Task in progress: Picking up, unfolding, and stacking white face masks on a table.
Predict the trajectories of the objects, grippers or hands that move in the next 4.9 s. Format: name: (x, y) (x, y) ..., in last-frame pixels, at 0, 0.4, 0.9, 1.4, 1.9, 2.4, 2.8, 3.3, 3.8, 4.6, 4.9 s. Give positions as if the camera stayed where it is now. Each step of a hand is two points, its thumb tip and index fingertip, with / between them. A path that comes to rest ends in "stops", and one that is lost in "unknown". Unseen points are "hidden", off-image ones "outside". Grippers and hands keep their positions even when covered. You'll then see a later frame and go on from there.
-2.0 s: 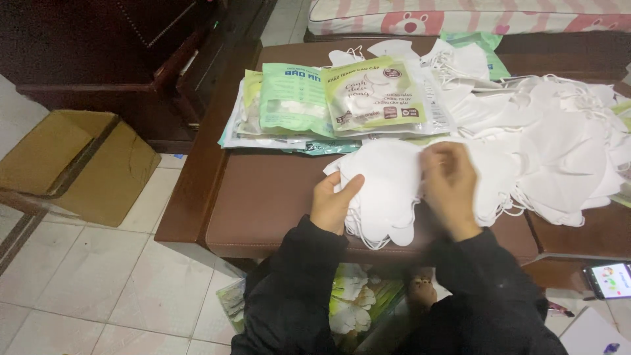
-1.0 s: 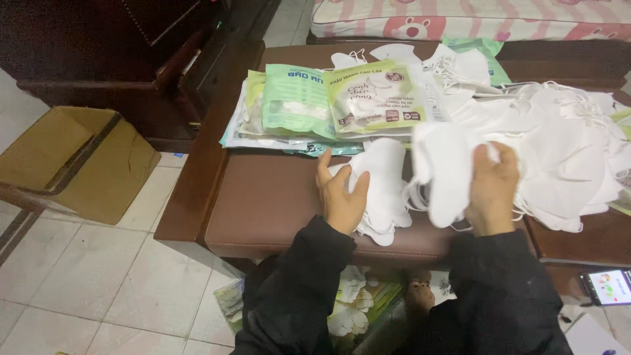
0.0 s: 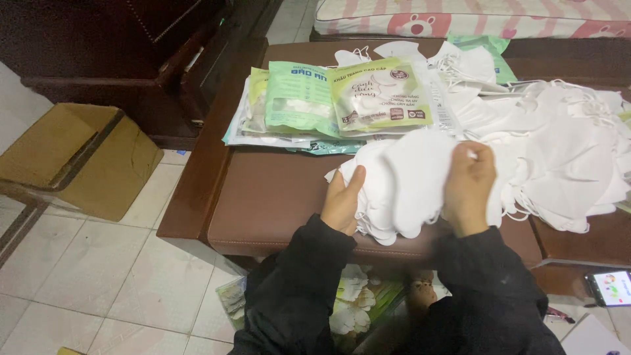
stack of white face masks: (375, 202) (372, 203) (360, 200) (370, 199) (367, 198) (377, 205) (378, 202) (386, 211) (383, 207) (369, 206) (386, 203)
white face mask: (419, 179) (353, 167) (329, 159) (363, 181) (361, 185) hidden hidden hidden hidden hidden hidden
white face mask: hidden (477, 180) (477, 180) (477, 167) (416, 181) (378, 185) (378, 182) hidden hidden hidden hidden
white face mask: hidden hidden hidden hidden hidden (479, 170) (491, 168) (392, 188) (386, 189) hidden hidden
white face mask: hidden hidden hidden hidden hidden hidden hidden (480, 168) (476, 166) (387, 185) (405, 188)
left hand: (363, 168)/(360, 159) (339, 164)/(308, 147) (312, 163)/(319, 155) (342, 174)/(347, 162) (352, 164)/(362, 167) (356, 182)/(351, 155) (355, 186)/(367, 179) (384, 180)/(379, 179) (370, 181)/(368, 180) (351, 176)/(348, 175) (369, 175)/(367, 173)
right hand: (465, 147)/(465, 145) (415, 158)/(426, 153) (362, 204)/(378, 162) (487, 169)/(508, 163) (440, 164)/(440, 161) (485, 166)/(525, 149) (515, 160)/(538, 149) (394, 182)/(415, 155) (473, 170)/(512, 155) (387, 166)/(396, 154) (476, 161)/(522, 138)

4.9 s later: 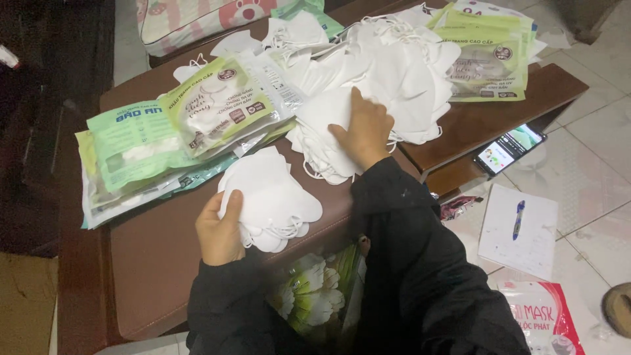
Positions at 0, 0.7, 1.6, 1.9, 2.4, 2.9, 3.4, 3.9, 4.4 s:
white face mask: (325, 118) (332, 125) (264, 187) (265, 186) (263, 184) hidden hidden hidden hidden
white face mask: hidden hidden (324, 129) (325, 129) (310, 125) (252, 180) (250, 181) (258, 188) (285, 155)
left hand: (238, 191)/(237, 189) (236, 195)/(236, 193) (240, 190)/(240, 189) (244, 188)/(242, 189) (239, 190)/(236, 189) (218, 188)/(218, 182) (206, 193)/(212, 183) (216, 188)/(224, 179) (204, 191)/(209, 180)
right hand: (332, 128)/(356, 91) (347, 130)/(355, 123) (330, 131)/(352, 99) (348, 132)/(356, 104) (343, 104)/(341, 101) (278, 165)/(284, 158) (285, 165)/(278, 163) (280, 162)/(272, 160) (303, 134)/(300, 130)

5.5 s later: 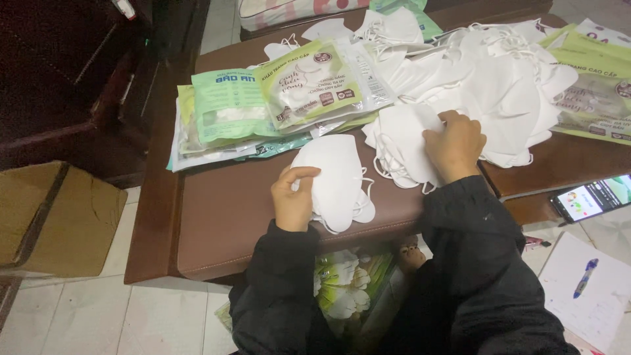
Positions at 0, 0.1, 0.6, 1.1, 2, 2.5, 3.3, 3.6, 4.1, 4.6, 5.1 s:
white face mask: (410, 136) (416, 133) (351, 171) (342, 174) hidden hidden hidden hidden hidden hidden hidden
white face mask: hidden hidden (420, 134) (413, 138) (343, 175) (343, 178) hidden hidden hidden hidden hidden
white face mask: hidden hidden hidden hidden (403, 137) (410, 134) (343, 172) (343, 171) hidden hidden hidden
white face mask: hidden hidden hidden hidden hidden hidden (408, 136) (415, 114) (344, 178) (342, 178) hidden
white face mask: hidden hidden hidden hidden hidden hidden hidden hidden (392, 138) (407, 124) (363, 164)
left hand: (311, 177)/(320, 172) (307, 177)/(318, 173) (326, 168)/(317, 162) (313, 175)/(312, 163) (319, 170)/(315, 166) (311, 176)/(313, 165) (314, 170)/(312, 167) (314, 170)/(311, 167) (317, 170)/(314, 169) (316, 168)/(312, 168) (306, 160)/(306, 161)
right hand: (429, 134)/(442, 118) (434, 118)/(439, 112) (358, 148)/(361, 144) (433, 134)/(453, 117) (413, 127)/(428, 110) (438, 114)/(444, 111) (427, 139)/(441, 126) (439, 107)/(449, 103) (387, 129)/(399, 116) (424, 117)/(436, 109) (380, 134)/(383, 128)

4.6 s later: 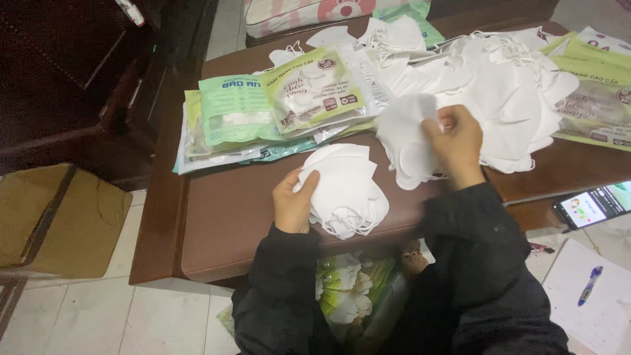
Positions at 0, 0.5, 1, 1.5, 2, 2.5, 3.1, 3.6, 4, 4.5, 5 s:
white face mask: (409, 130) (366, 169) (381, 150) (351, 184) (337, 179) (339, 180) hidden hidden hidden hidden hidden
white face mask: hidden hidden hidden (420, 141) (410, 144) (425, 129) (338, 182) (339, 180) (330, 174) hidden hidden
white face mask: hidden hidden hidden hidden hidden hidden hidden (403, 152) (407, 140) (335, 170) (333, 174)
left hand: (319, 172)/(315, 172) (310, 164)/(310, 165) (310, 169)/(309, 169) (306, 163)/(312, 165) (324, 169)/(314, 168) (321, 174)/(310, 168) (331, 181)/(306, 161) (324, 183)/(329, 175) (315, 172)/(315, 164) (323, 175)/(309, 164) (314, 175)/(313, 163)
right hand: (427, 123)/(438, 115) (383, 139)/(386, 134) (422, 121)/(418, 119) (377, 153)/(376, 153) (425, 134)/(444, 115) (462, 111)/(470, 107) (374, 145)/(375, 139) (400, 152)/(401, 125) (418, 124)/(427, 118) (359, 146)/(373, 123) (423, 145)/(437, 118)

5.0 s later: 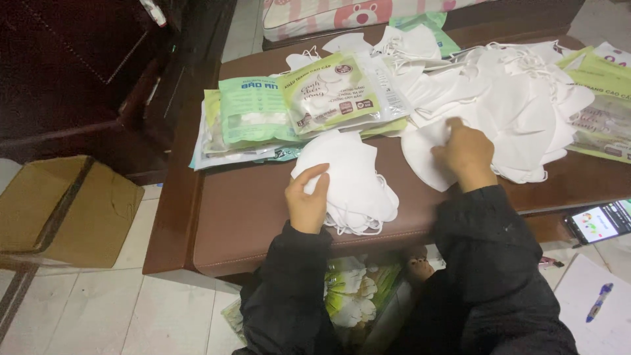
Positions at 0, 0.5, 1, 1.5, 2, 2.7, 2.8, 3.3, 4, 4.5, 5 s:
stack of white face masks: (349, 193) (348, 193) (348, 198) (349, 197) (349, 195) (337, 194) (327, 189) (316, 183) (368, 192) stops
white face mask: (430, 153) (429, 116) (354, 162) (342, 167) (341, 167) hidden hidden hidden hidden hidden hidden
white face mask: hidden hidden (443, 147) (443, 147) (441, 152) (317, 148) (287, 139) (265, 142) (369, 162) (367, 165) (370, 167)
left hand: (326, 176)/(326, 164) (322, 174)/(323, 166) (318, 166)/(319, 165) (328, 168)/(324, 167) (326, 176)/(329, 167) (303, 165)/(302, 164) (270, 166)/(272, 165) (245, 169)/(246, 170) (333, 174)/(326, 167) (336, 177)/(338, 165) (343, 173)/(351, 165)
right hand: (434, 152)/(450, 125) (447, 122)/(448, 127) (382, 150)/(381, 163) (365, 161)/(364, 168) (452, 151)/(466, 134) (366, 156)/(372, 159) (377, 149)/(383, 156) (321, 202)/(341, 149) (460, 138)/(486, 120) (470, 136)/(497, 116) (469, 135)/(501, 111)

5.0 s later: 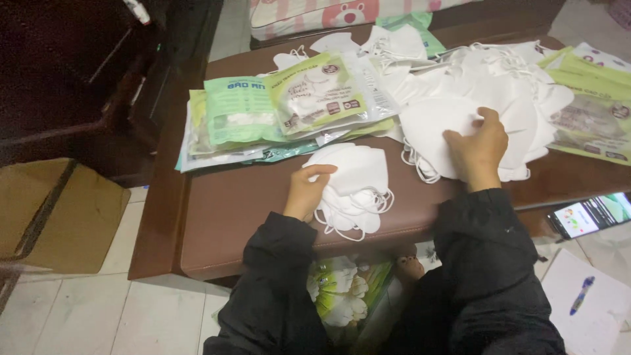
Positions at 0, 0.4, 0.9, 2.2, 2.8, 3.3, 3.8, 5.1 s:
stack of white face masks: (349, 197) (356, 196) (369, 190) (362, 185) stops
white face mask: (439, 128) (450, 120) (395, 155) (357, 164) (327, 174) hidden hidden hidden
white face mask: hidden hidden hidden (390, 154) (386, 138) (326, 174) (315, 176) hidden
white face mask: hidden hidden hidden hidden hidden hidden (387, 132) (315, 167)
left hand: (327, 176)/(335, 167) (335, 171)/(345, 168) (360, 150)/(354, 155) (342, 143)/(350, 143) (315, 163)/(280, 132) (304, 166)/(293, 142) (300, 159)/(298, 152) (310, 153)/(306, 153)
right hand: (450, 135)/(481, 112) (487, 109)/(491, 110) (413, 142)/(419, 126) (399, 140)/(400, 137) (395, 127)/(398, 122) (380, 145)/(395, 138) (404, 127)/(413, 110) (387, 135)/(389, 134)

